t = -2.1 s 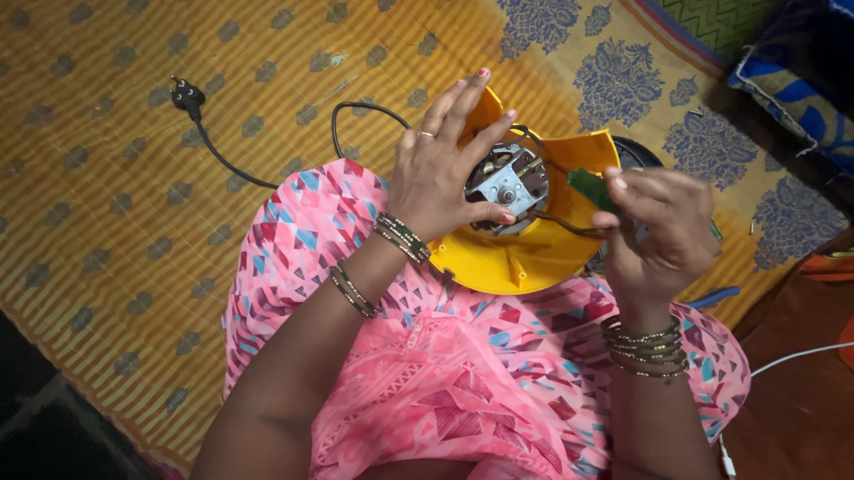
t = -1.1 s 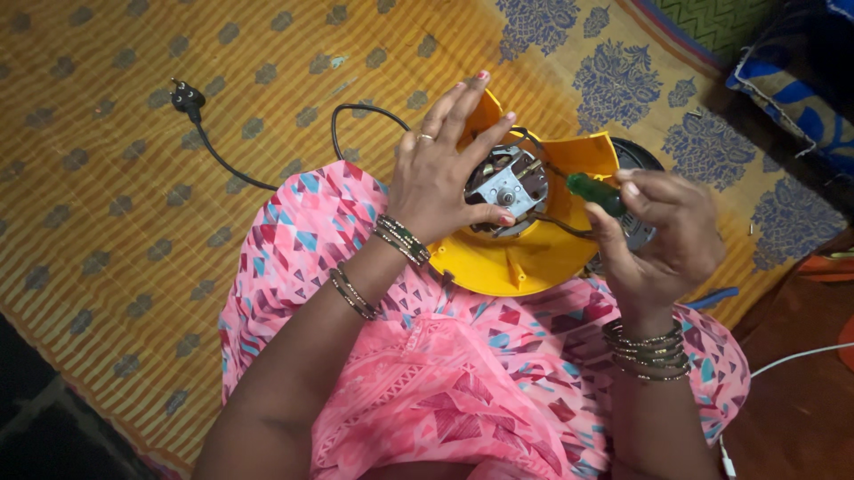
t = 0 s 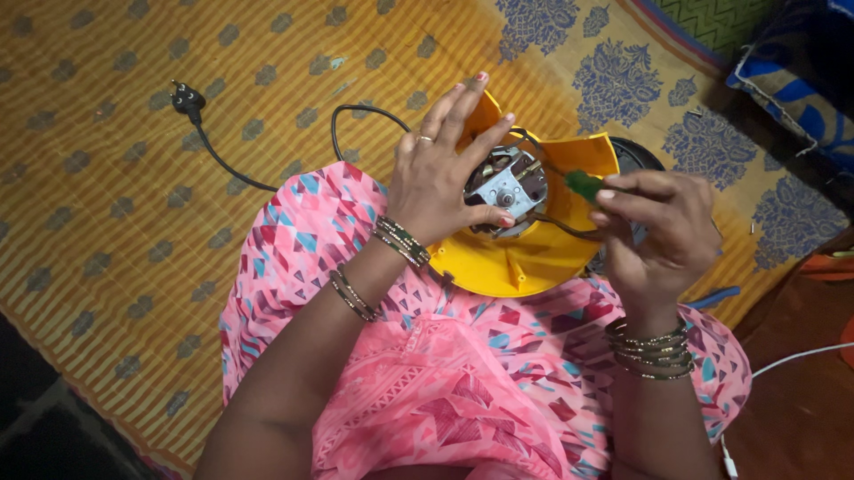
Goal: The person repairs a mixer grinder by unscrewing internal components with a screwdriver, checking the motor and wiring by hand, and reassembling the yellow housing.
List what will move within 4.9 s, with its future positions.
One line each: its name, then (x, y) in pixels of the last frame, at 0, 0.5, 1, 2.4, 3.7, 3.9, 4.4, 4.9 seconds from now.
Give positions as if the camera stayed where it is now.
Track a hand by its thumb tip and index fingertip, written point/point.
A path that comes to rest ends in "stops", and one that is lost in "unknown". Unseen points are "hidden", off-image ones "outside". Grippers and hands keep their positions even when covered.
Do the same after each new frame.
right hand: (594, 198)/(610, 194) (602, 196)/(614, 184) (581, 201)/(602, 191) (610, 206)/(617, 197) (599, 201)/(612, 191) (600, 202)/(611, 190) (600, 203)/(612, 191) (600, 195)/(613, 184)

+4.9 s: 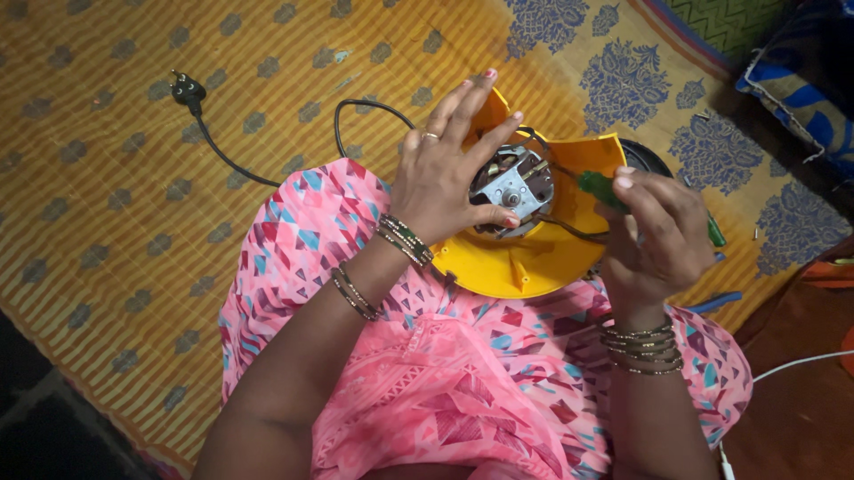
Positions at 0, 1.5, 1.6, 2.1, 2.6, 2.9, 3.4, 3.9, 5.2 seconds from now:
right hand: (605, 195)/(620, 184) (596, 197)/(619, 188) (616, 193)/(620, 183) (573, 206)/(616, 201) (607, 200)/(617, 194) (603, 191)/(618, 191) (611, 184)/(610, 175) (581, 195)/(605, 183) (589, 183)/(633, 177)

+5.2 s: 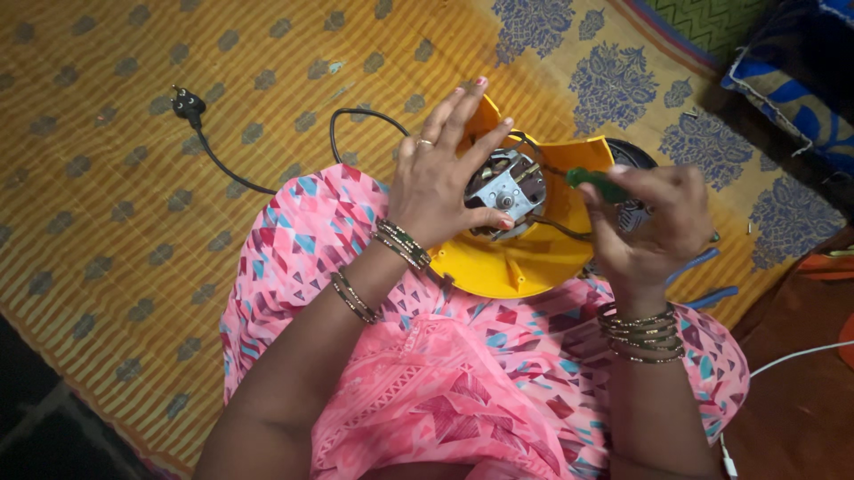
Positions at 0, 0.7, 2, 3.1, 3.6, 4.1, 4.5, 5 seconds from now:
large green-handled screwdriver: (587, 183) (579, 189) (580, 184) (584, 260) (565, 251) (557, 252) (551, 254) (540, 255)
right hand: (581, 183)/(624, 177) (575, 197)/(608, 188) (584, 187)/(602, 181) (596, 273)/(631, 251) (569, 265)/(587, 246) (562, 265)/(574, 244) (558, 269)/(564, 254) (545, 279)/(553, 262)

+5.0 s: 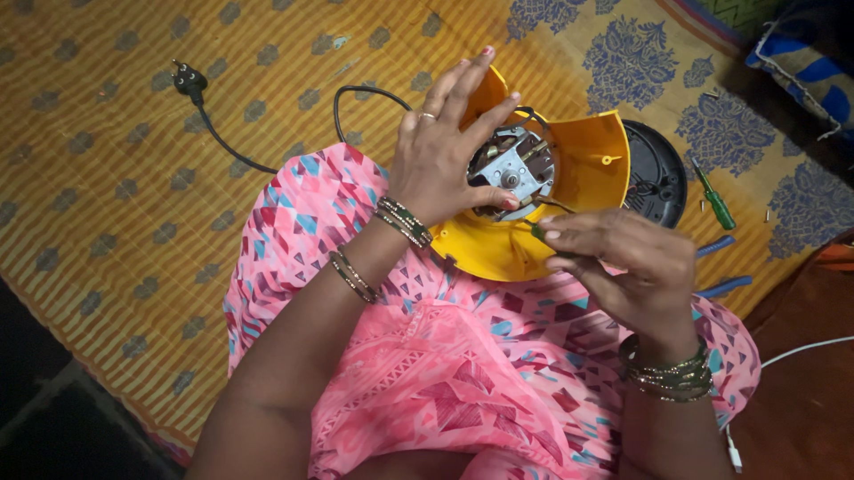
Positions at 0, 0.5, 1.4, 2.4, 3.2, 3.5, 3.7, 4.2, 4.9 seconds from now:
large green-handled screwdriver: (543, 232) (560, 219) (569, 228) (566, 227) (567, 228) (554, 235) (548, 235) (546, 238) (606, 210)
right hand: (547, 257)/(556, 238) (554, 220)/(604, 213) (563, 242)/(599, 227) (565, 237)/(596, 224) (567, 236)/(600, 221) (556, 258)/(566, 231) (573, 259)/(563, 243) (559, 260)/(564, 249) (627, 208)/(662, 179)

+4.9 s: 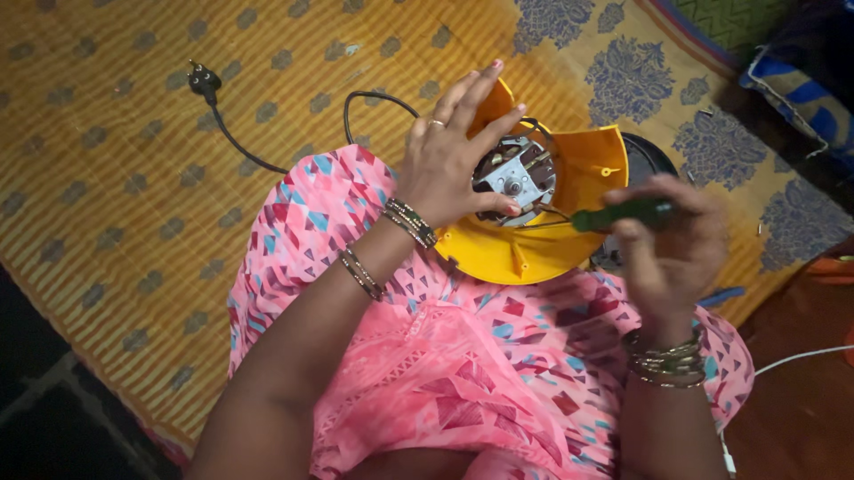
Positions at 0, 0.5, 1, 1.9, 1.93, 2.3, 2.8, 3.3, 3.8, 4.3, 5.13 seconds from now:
large green-handled screwdriver: (603, 217) (631, 190) hidden hidden hidden hidden hidden hidden hidden hidden (683, 188)
left hand: (509, 216)/(526, 112) (511, 217)/(482, 70) (456, 123)/(462, 85) (455, 137)/(474, 101) (454, 136)/(474, 102) (454, 136)/(474, 103) (465, 138)/(457, 101) (460, 126)/(452, 92) (452, 127)/(451, 97) (469, 141)/(431, 75) (528, 216)/(523, 162)
right hand: (624, 216)/(657, 189) (602, 186)/(625, 140) (610, 179)/(614, 157) (611, 223)/(608, 183) (611, 223)/(609, 183) (609, 222)/(606, 183) (614, 213)/(606, 172) (619, 195)/(617, 167) (613, 189)/(596, 156) (614, 182)/(602, 156) (719, 152)/(716, 113)

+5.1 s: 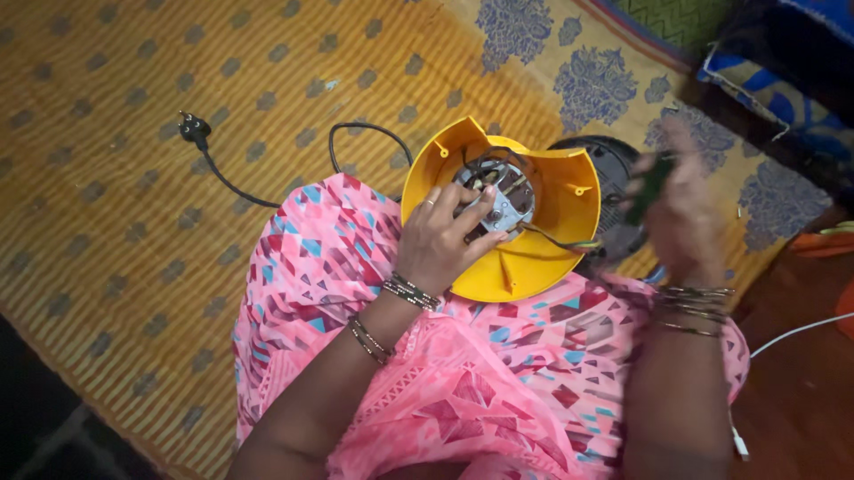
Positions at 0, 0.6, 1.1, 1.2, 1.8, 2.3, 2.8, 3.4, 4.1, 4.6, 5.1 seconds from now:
yellow mixer grinder housing with motor: (500, 212) (501, 212) (504, 210) (504, 210) (506, 201) (505, 201) (502, 223) (507, 237) (508, 231) (504, 225) (500, 220)
large green-handled screwdriver: (640, 203) (662, 250) stops
small metal screw: (671, 109) (671, 109) (671, 109) (671, 109) hidden hidden hidden hidden hidden hidden (480, 288)
left hand: (502, 239)/(492, 191) (499, 235)/(493, 188) (503, 234)/(495, 190) (502, 237)/(493, 191) (508, 239)/(497, 198) (505, 236)/(498, 194) (502, 248)/(493, 202) (505, 258)/(499, 213) (505, 249)/(499, 207) (501, 247)/(494, 203) (473, 235)/(495, 205)
right hand: (670, 167)/(667, 130) (683, 211)/(691, 192) (744, 193)/(747, 180) (729, 181)/(733, 169) (655, 143)/(674, 106) (683, 143)/(683, 136) (710, 149)/(696, 132) outside outside outside/(524, 435) (488, 293)/(490, 243)

